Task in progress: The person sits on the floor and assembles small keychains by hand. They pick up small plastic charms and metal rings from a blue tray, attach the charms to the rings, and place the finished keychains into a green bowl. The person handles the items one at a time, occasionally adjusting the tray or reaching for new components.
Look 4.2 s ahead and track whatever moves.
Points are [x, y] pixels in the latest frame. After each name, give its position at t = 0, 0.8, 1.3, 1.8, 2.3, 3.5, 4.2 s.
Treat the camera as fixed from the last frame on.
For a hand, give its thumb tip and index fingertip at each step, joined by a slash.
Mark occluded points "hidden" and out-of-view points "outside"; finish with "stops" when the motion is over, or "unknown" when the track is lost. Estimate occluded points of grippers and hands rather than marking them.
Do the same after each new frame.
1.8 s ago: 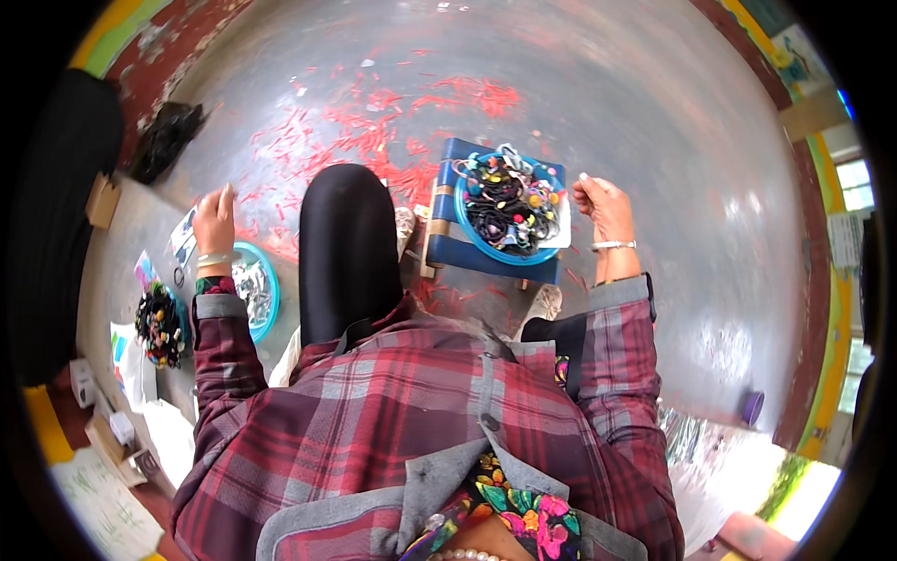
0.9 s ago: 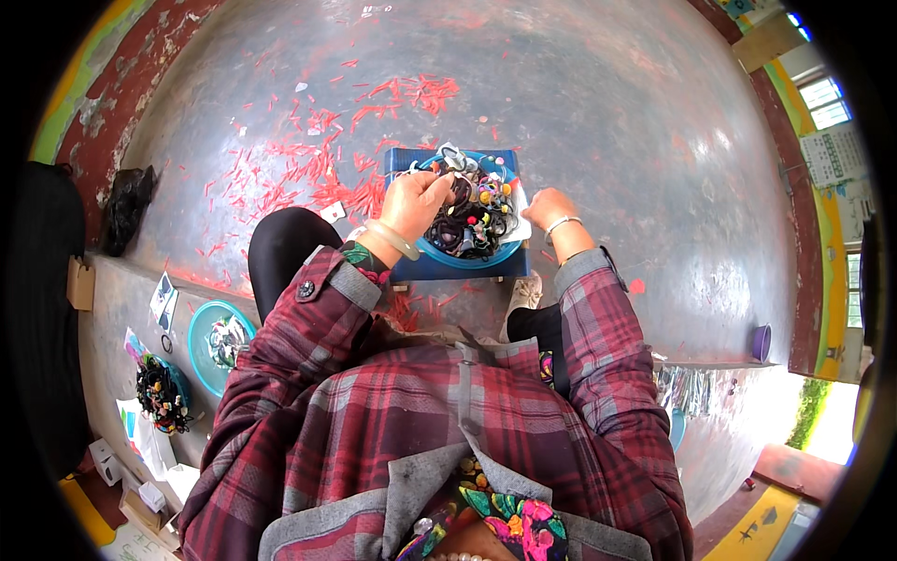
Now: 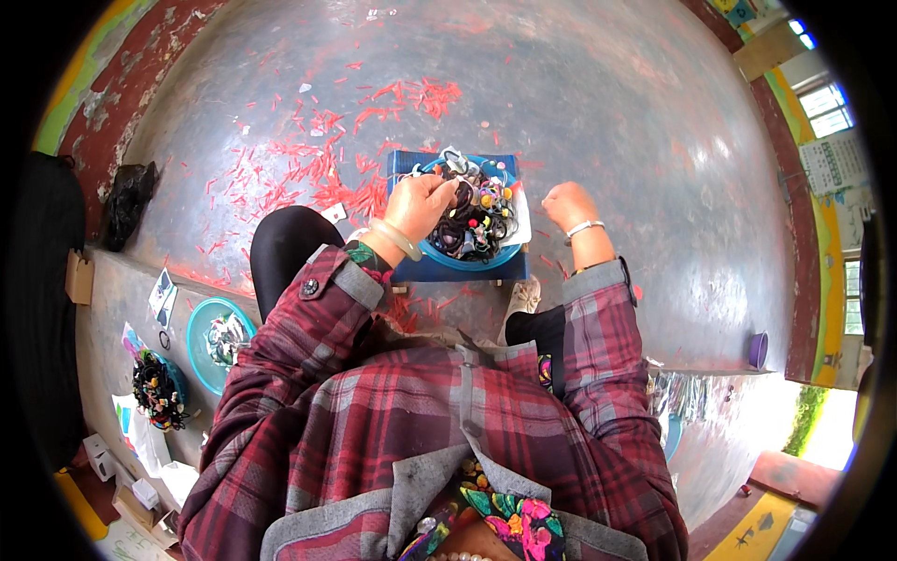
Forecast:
small clear plastic bag with red strip: [530, 192] [486, 196] [477, 192] stops
left hand: [453, 184]/[448, 201] [464, 187]/[471, 191] [464, 186]/[471, 186] [469, 193]/[476, 190] [461, 183]/[466, 182] [461, 176]/[476, 182] [465, 185]/[473, 187]
right hand: [545, 201]/[550, 203] [502, 211]/[494, 210] [482, 204]/[478, 200] [482, 200]/[488, 203] [478, 201]/[485, 200] [484, 190]/[497, 179] [487, 197]/[488, 197]

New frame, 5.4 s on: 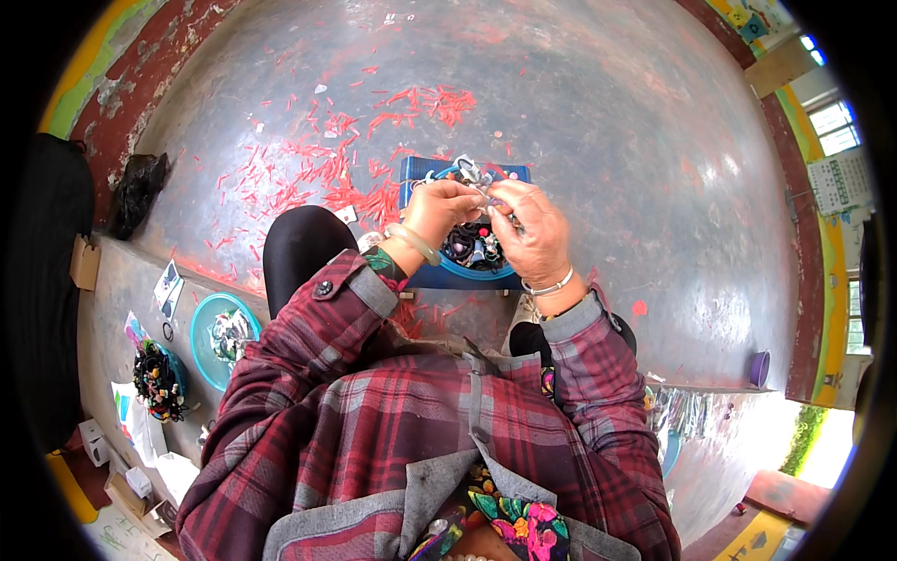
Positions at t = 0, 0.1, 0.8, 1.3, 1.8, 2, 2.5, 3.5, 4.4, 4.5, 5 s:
small clear plastic bag with red strip: [489, 199] [489, 195] [496, 200] [502, 204] [504, 204] [501, 209] [497, 203] [388, 123] [426, 152] [429, 153] [438, 156]
left hand: [475, 195]/[479, 194] [477, 198]/[480, 197] [483, 207]/[484, 205] [485, 206]/[493, 204] [487, 211]/[497, 200] [490, 215]/[498, 203] [486, 205]/[491, 199] [380, 115]/[391, 109] [419, 141]/[428, 142] [421, 142]/[430, 143] [427, 149]/[434, 150]
right hand: [498, 207]/[501, 188] [494, 206]/[503, 178] [510, 202]/[507, 198] [507, 208]/[501, 211] [508, 204]/[497, 207] [505, 212]/[493, 214] [508, 209]/[500, 200] [530, 191]/[526, 182] [505, 212]/[500, 203] [507, 211]/[505, 201] [512, 202]/[513, 195]

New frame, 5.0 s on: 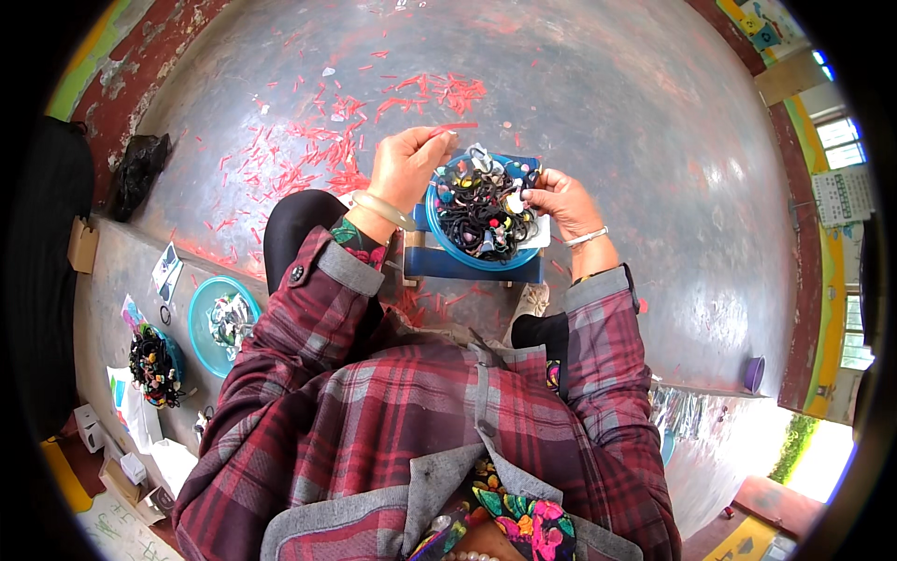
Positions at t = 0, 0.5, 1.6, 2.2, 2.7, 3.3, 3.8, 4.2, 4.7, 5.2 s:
small clear plastic bag with red strip: [454, 143] [460, 146] [471, 170] [489, 193] [497, 197] [496, 201] [491, 202] [492, 195] stops
black hair tie: [531, 182] [530, 192] [523, 174] [507, 178] [503, 189] [499, 200] [491, 208] stops
left hand: [443, 136]/[449, 136] [449, 140]/[454, 141] [461, 159]/[465, 160] [484, 187]/[488, 189] [479, 187]/[486, 182] [484, 190]/[492, 186] [487, 185]/[502, 189] [484, 171]/[499, 175] [478, 167]/[501, 169] [486, 168]/[503, 166]
right hand: [526, 194]/[527, 187] [534, 196]/[530, 184] [543, 173]/[538, 167] [526, 185]/[527, 173] [522, 191]/[519, 179] [516, 197]/[513, 184] [508, 202]/[501, 189] [527, 192]/[513, 160] [527, 180]/[531, 155] [522, 180]/[515, 178]

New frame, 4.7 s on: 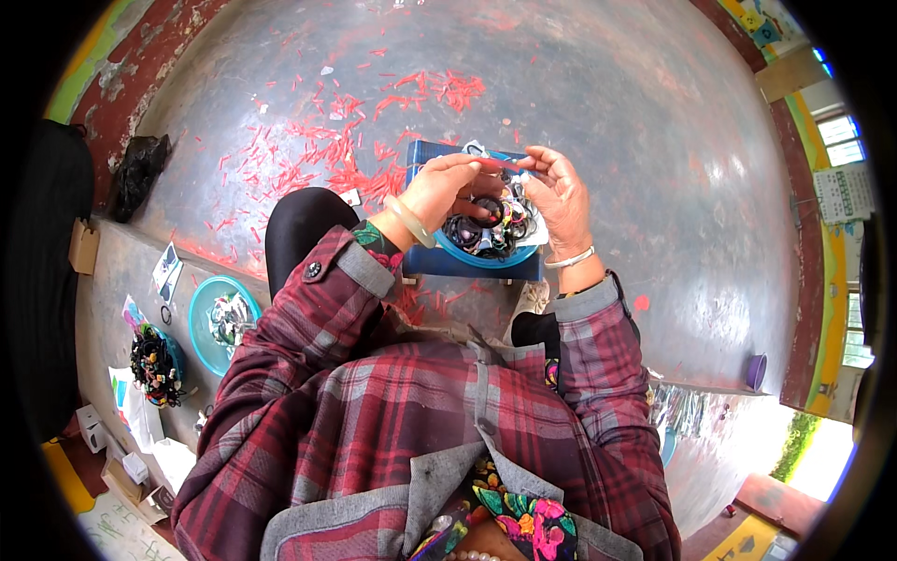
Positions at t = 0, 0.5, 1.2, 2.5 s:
left hand: [474, 164]/[497, 166] [482, 165]/[499, 163] [479, 165]/[492, 165] [491, 184]/[500, 179]
right hand: [523, 176]/[528, 151] [519, 177]/[512, 175] [522, 173]/[512, 176] [504, 186]/[505, 177]

